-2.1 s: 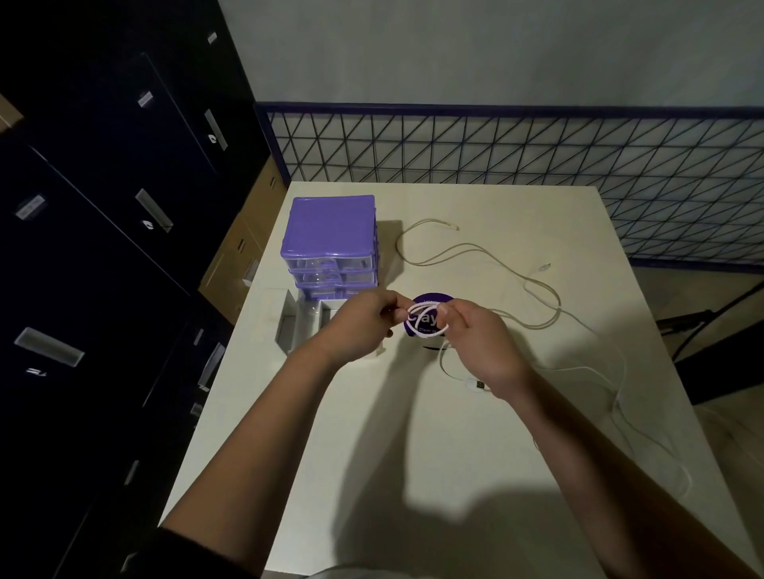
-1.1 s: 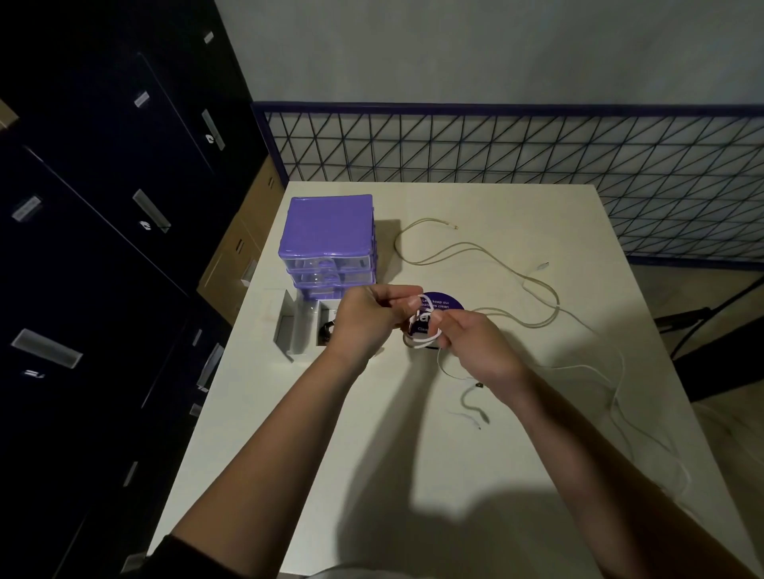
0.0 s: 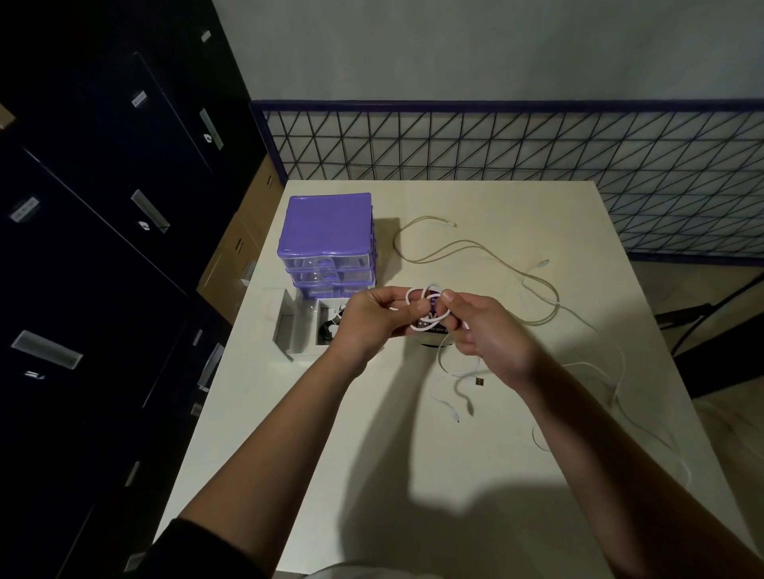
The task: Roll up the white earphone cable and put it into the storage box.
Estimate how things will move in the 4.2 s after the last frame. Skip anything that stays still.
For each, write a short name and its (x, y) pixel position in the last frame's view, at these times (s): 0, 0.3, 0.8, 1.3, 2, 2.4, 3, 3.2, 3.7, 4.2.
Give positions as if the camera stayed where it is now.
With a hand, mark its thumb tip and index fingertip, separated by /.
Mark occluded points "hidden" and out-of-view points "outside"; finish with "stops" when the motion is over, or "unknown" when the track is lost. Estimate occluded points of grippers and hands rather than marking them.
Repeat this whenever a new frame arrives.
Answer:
white USB data cable: (427, 307) (427, 309) (427, 321) (427, 323) (400, 283) (398, 292) (423, 311) (430, 311) stops
left hand: (426, 305)/(429, 300) (431, 313)/(436, 308) (421, 308)/(432, 323) (420, 319)/(423, 322) (381, 294)/(388, 299) (380, 295)/(386, 302) (406, 307)/(410, 315) (414, 311)/(415, 320) (419, 311)/(421, 320) (413, 302)/(416, 310)
right hand: (445, 293)/(440, 314) (444, 293)/(441, 317) (443, 300)/(444, 327) (442, 302)/(439, 328) (445, 322)/(430, 329) (445, 359)/(440, 374) (467, 308)/(460, 303) (469, 298)/(464, 289) (459, 298)/(451, 294) (428, 314)/(432, 289)

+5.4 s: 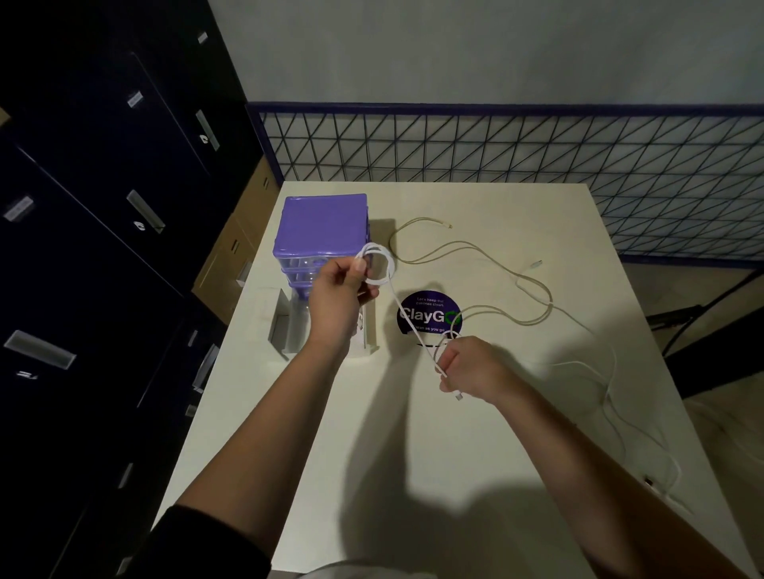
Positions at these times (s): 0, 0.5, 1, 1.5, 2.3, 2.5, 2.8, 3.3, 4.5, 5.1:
white USB data cable: (377, 265) (411, 280) (420, 291) (420, 295) (415, 335) (414, 335) (403, 319) (411, 319) (419, 307) (416, 305)
left hand: (358, 262)/(367, 271) (394, 277)/(397, 283) (402, 286)/(406, 292) (413, 303)/(418, 314) (413, 317)/(422, 312) (420, 318)/(419, 314) (401, 299)/(402, 300) (403, 303)/(407, 298) (412, 293)/(416, 290) (407, 290)/(407, 288)
right hand: (445, 389)/(439, 376) (400, 366)/(399, 319) (420, 319)/(417, 322) (443, 297)/(424, 296) (430, 312)/(422, 313) (431, 311)/(430, 311) (460, 316)/(454, 315) (467, 296)/(463, 280) (415, 310)/(453, 298) (420, 315)/(429, 326)

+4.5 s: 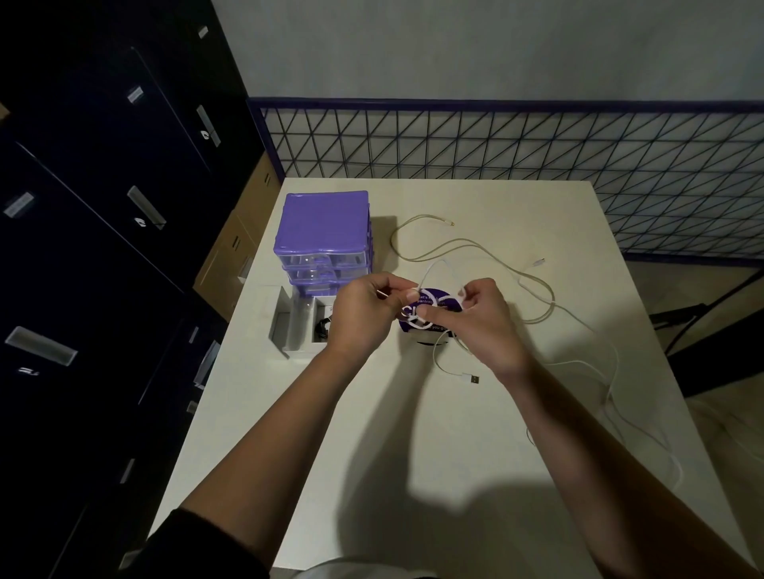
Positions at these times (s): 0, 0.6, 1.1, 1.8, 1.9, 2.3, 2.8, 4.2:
white USB data cable: (420, 306) (418, 304) (392, 281) (409, 279) (413, 288) (415, 300) (416, 324) (420, 336)
left hand: (413, 291)/(417, 289) (408, 288)/(408, 286) (381, 268)/(382, 271) (393, 268)/(391, 269) (396, 277)/(395, 278) (401, 300)/(403, 290) (416, 307)/(413, 322) (423, 324)/(427, 320)
right hand: (416, 309)/(454, 297) (422, 313)/(431, 324) (431, 370)/(448, 379) (412, 339)/(425, 325) (412, 307)/(422, 298) (438, 304)/(432, 296) (427, 310)/(424, 307) (446, 314)/(435, 318)

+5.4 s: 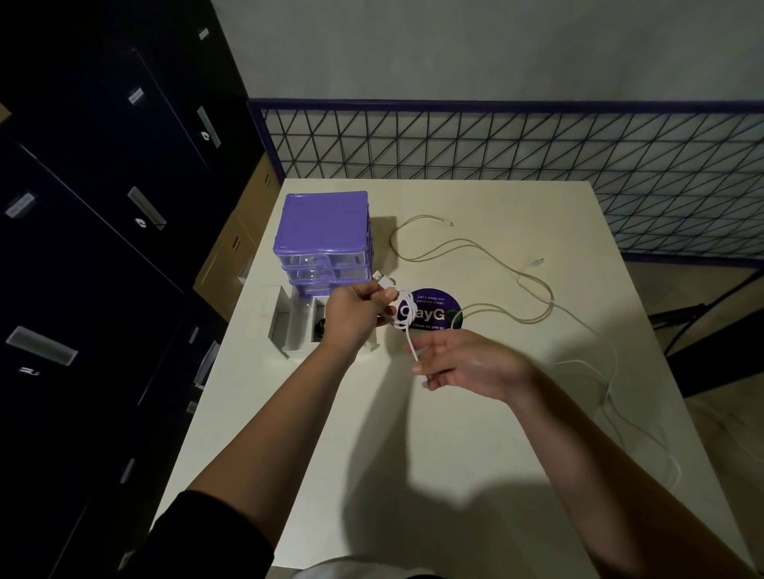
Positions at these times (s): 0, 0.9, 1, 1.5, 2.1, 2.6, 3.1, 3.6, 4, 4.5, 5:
white USB data cable: (402, 308) (409, 317) (411, 316) (411, 302) (431, 308) (429, 302) (431, 303) (424, 301) (418, 306) (421, 325) (415, 325)
left hand: (391, 293)/(395, 299) (406, 300)/(400, 301) (413, 301)/(399, 296) (409, 282)/(396, 279) (415, 310)/(420, 305) (412, 300)/(417, 296) (416, 307)/(420, 299) (417, 285)/(422, 301) (407, 286)/(418, 294) (424, 302)/(420, 298) (407, 302)/(412, 298)
right hand: (414, 373)/(401, 354) (429, 363)/(417, 344) (428, 363)/(417, 344) (437, 352)/(433, 344) (446, 313)/(441, 306) (440, 296)/(427, 294) (425, 313)/(415, 302) (430, 309)/(423, 295) (423, 322)/(418, 313) (428, 327)/(424, 317) (428, 329)/(421, 308)

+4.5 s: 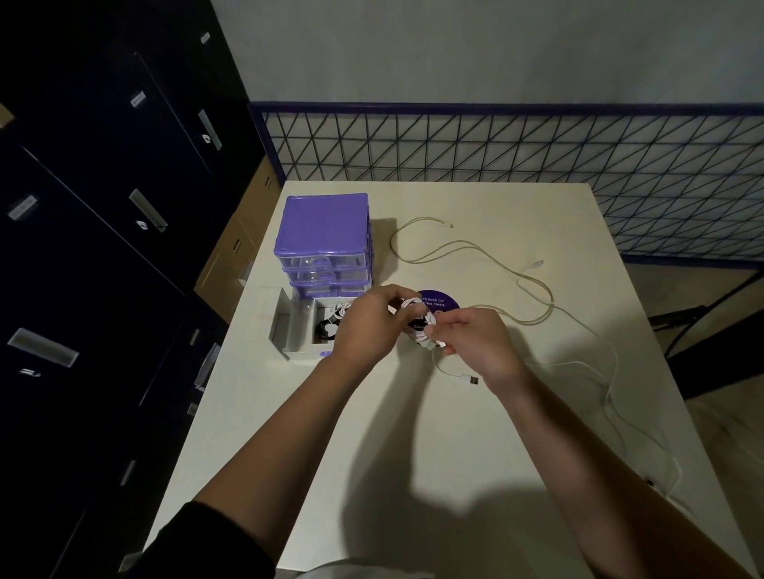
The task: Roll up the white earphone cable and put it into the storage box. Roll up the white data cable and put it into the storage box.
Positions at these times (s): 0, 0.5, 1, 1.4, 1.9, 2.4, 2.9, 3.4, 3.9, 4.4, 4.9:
white USB data cable: (421, 326) (415, 326) (409, 325) (403, 330) (368, 332) (347, 329) (346, 317) stops
left hand: (424, 303)/(420, 300) (407, 303)/(412, 300) (403, 314)/(405, 309) (395, 318)/(403, 316) (358, 328)/(358, 323) (341, 327)/(336, 324) (312, 337)/(307, 341) (309, 340)/(307, 348) (305, 342)/(306, 346) (395, 344)/(395, 347) (455, 388)/(454, 388)
right hand: (428, 329)/(424, 318) (428, 330)/(421, 309) (434, 322)/(424, 312) (421, 324)/(417, 316) (382, 341)/(386, 337) (355, 333)/(360, 333) (355, 316)/(360, 316) (352, 319)/(362, 320) (368, 321)/(367, 323) (457, 342)/(455, 347) (537, 415)/(523, 402)

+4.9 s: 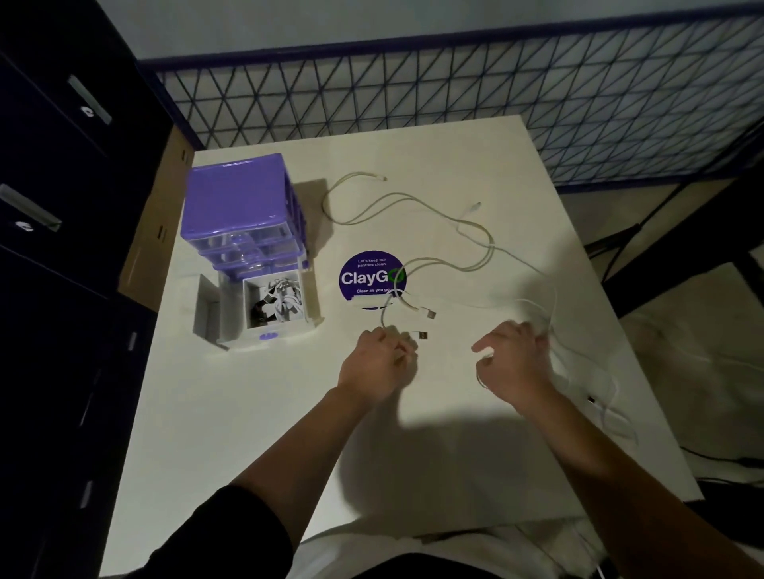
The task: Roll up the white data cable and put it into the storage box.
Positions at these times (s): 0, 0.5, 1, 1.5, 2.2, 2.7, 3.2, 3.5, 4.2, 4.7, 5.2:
thin white cable: (555, 298) (521, 319) (497, 313) (397, 337) (394, 351) (453, 304) (445, 272) (406, 280) (440, 259) (451, 246) (419, 264)
left hand: (403, 348)/(404, 346) (450, 363)/(449, 369) (384, 310)/(393, 336) (334, 289)/(363, 283) (348, 288)/(349, 267) (427, 298)/(450, 296) (420, 267)/(458, 289) (382, 233)/(409, 220) (433, 250)/(448, 278) (425, 218)/(451, 241) (390, 206)/(411, 192)
right hand: (485, 358)/(471, 349) (452, 350)/(447, 343) (465, 323)/(458, 330) (397, 336)/(397, 343) (385, 351)/(389, 362) (463, 301)/(465, 323) (464, 267)/(447, 277) (427, 295)/(411, 287) (462, 212)/(467, 256) (472, 240)/(460, 263) (458, 293)/(449, 293)

